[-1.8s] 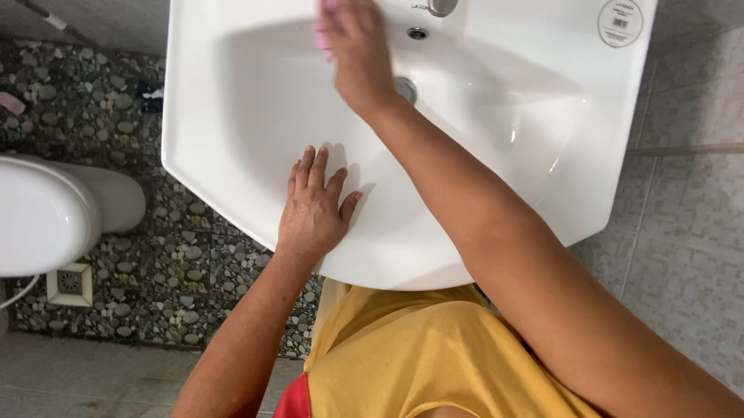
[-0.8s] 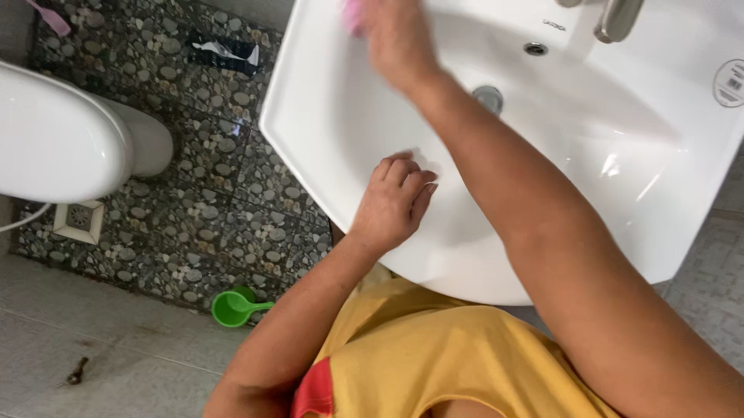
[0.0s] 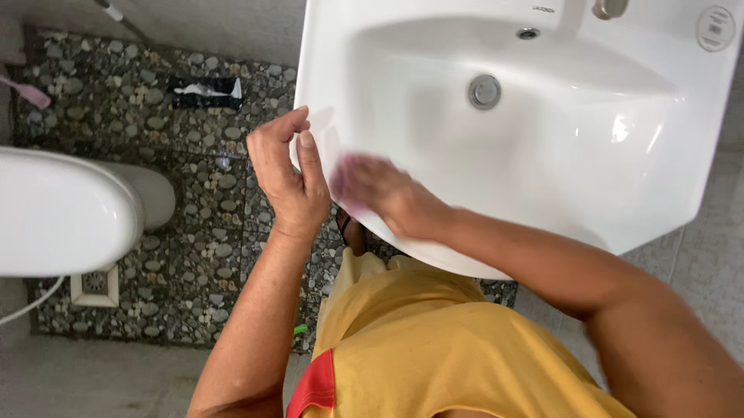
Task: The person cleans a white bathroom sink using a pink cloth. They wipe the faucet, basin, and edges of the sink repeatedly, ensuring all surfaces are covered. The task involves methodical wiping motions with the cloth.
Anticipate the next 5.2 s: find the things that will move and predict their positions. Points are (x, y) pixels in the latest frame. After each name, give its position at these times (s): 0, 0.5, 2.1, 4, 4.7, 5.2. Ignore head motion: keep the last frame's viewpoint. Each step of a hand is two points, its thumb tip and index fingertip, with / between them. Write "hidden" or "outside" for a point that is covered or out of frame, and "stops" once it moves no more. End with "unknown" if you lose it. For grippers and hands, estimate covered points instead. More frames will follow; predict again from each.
pink cloth: (352, 181) (362, 171) (442, 181) hidden (487, 50) (407, 66)
left hand: (307, 134)/(304, 116) (314, 124)/(314, 106) (397, 151)/(399, 140) (388, 142)/(387, 140) (383, 143)/(382, 143) (380, 143)/(378, 144)
right hand: (365, 196)/(336, 183) (344, 197)/(317, 165) (453, 186)/(445, 184) unknown

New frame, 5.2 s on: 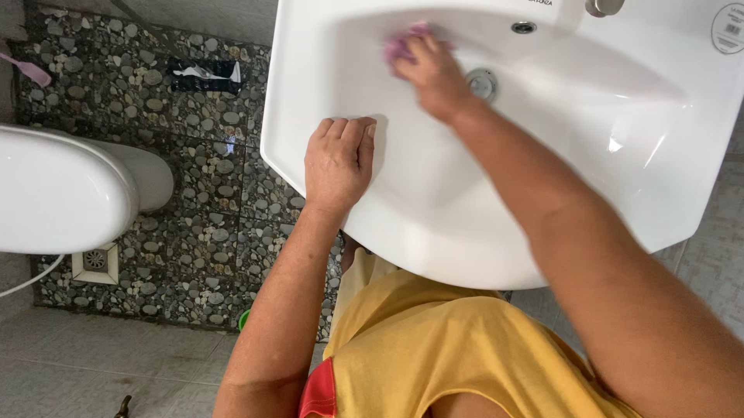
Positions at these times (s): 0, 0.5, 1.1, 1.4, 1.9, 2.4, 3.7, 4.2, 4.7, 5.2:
pink cloth: (407, 45) (377, 69) (304, 94) (388, 124) (420, 136) (533, 77) (461, 97) (443, 114) (420, 74) (502, 119)
left hand: (370, 124)/(369, 125) (367, 125)/(366, 127) (246, 179)/(263, 169) (262, 191)/(279, 183) (345, 179)/(353, 177) (389, 157)/(395, 156) (396, 154)/(402, 154) (390, 150)/(395, 152) (394, 154)/(398, 154) (392, 148)/(398, 149)
right hand: (412, 64)/(393, 57) (387, 84)/(378, 64) (304, 123)/(288, 106) (399, 136)/(393, 122) (433, 149)/(422, 140) (541, 101)/(531, 76) (466, 132)/(449, 117) (469, 118)/(465, 100) (404, 107)/(407, 63) (486, 146)/(482, 111)

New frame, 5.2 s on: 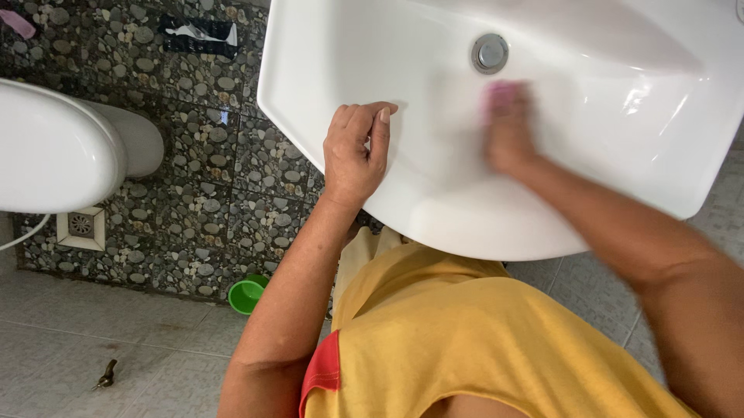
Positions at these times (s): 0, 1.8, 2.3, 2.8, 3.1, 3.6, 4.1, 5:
pink cloth: (502, 99) outside outside outside (518, 1) (537, 147) (444, 150) (502, 71)
left hand: (386, 111)/(392, 112) (215, 88)/(241, 80) (330, 70)/(347, 69) (381, 70)/(392, 73) (380, 76)/(389, 83) (396, 83)/(404, 89) (376, 87)/(383, 96) (347, 80)/(357, 83)
right hand: (484, 125)/(482, 89) (315, 39)/(288, 23) outside outside (495, 39)/(492, 12) (552, 144)/(536, 137) (465, 148)/(457, 135) (477, 85)/(474, 66)

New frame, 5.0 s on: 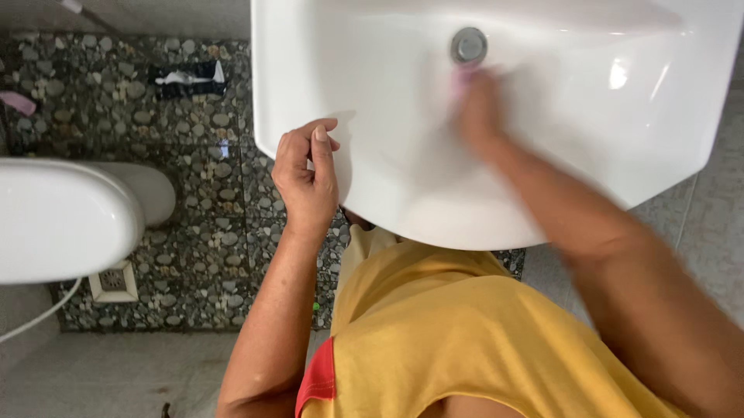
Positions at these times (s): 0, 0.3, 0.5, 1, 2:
pink cloth: (466, 81) (415, 177) (536, 116) (444, 222) (232, 110)
left hand: (321, 130)/(332, 130) (328, 125)/(335, 134) (327, 126)/(337, 129) (335, 131)/(344, 137) (190, 149)/(206, 144)
right hand: (446, 98)/(439, 81) (431, 178)/(411, 170) (532, 135)/(508, 130) (456, 224)/(446, 216) (250, 114)/(203, 103)

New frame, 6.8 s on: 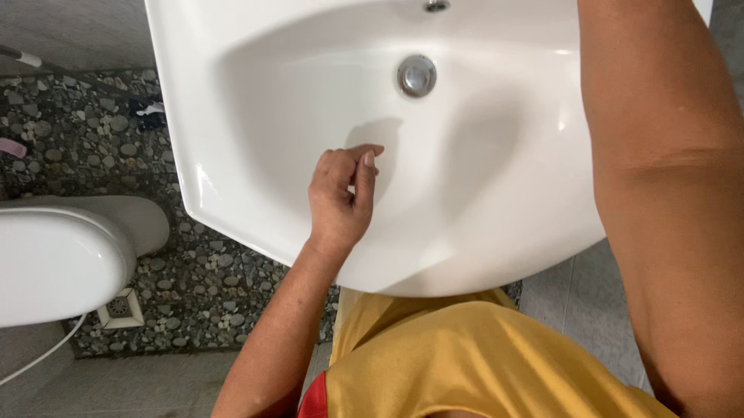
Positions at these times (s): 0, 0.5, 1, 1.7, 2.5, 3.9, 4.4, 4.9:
pink cloth: hidden hidden (517, 31) (362, 177) outside hidden hidden outside
left hand: (370, 152)/(379, 154) (376, 159)/(383, 159) (353, 180)/(356, 168) (314, 185)/(327, 167) (306, 7)/outside unknown

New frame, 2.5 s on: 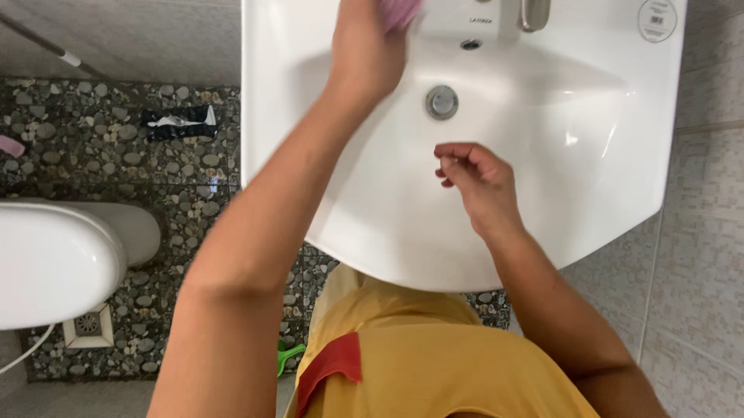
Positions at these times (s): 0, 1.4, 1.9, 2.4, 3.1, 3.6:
pink cloth: (400, 12) hidden hidden (431, 21) (335, 35) (284, 42)
right hand: (446, 161)/(440, 151) (386, 179)/(379, 176) (400, 183)/(394, 180) (447, 188)/(439, 181) (443, 190)/(435, 186) (440, 200)/(431, 196)

